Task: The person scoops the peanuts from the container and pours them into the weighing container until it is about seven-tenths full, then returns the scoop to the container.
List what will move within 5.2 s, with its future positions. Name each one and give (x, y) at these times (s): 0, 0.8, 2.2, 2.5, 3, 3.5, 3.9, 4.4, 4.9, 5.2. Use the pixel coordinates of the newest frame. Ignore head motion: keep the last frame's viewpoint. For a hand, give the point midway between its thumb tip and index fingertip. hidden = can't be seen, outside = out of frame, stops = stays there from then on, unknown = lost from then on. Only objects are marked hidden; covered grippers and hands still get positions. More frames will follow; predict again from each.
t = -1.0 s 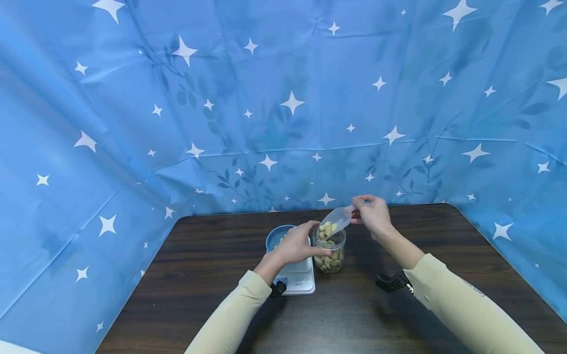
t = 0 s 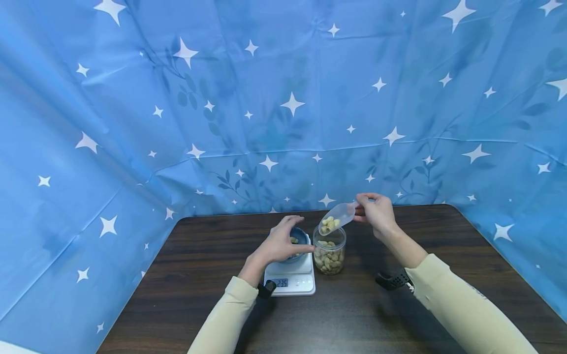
translucent plastic scoop: (338, 217) (336, 213) (306, 220) (305, 220) (310, 217) (318, 214) (327, 210) (332, 218) (329, 228) (329, 232)
left hand: (313, 233) (291, 241) (288, 243) (288, 244) (288, 243) (290, 238) (304, 232) (323, 236) (333, 237) (333, 238)
right hand: (363, 196) (361, 193) (323, 193) (319, 193) (325, 188) (335, 185) (343, 181) (342, 193) (330, 211) (329, 220)

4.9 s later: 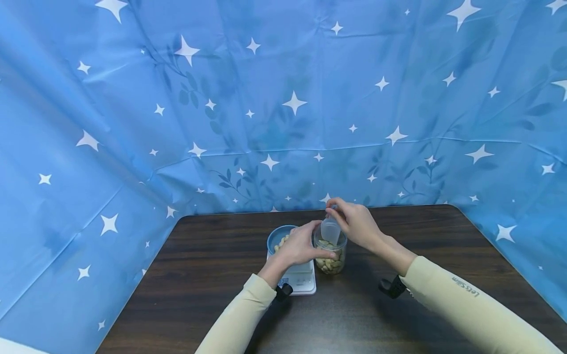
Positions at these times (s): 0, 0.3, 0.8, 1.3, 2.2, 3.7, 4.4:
right hand: (332, 211) (330, 220) (331, 221) (334, 216) (332, 213) (345, 203) (353, 199)

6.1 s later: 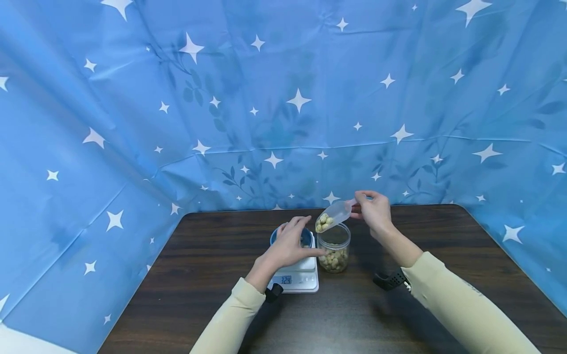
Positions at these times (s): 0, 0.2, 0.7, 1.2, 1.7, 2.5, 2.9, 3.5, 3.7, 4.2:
translucent plastic scoop: (335, 214) (333, 214) (328, 212) (319, 215) (310, 217) (311, 215) (329, 210) (338, 224) (335, 230) (334, 233)
left hand: (322, 234) (313, 235) (297, 238) (291, 240) (291, 241) unknown
right hand: (361, 192) (360, 191) (353, 190) (345, 192) (331, 191) (333, 188) (353, 182) (358, 195) (353, 201) (350, 209)

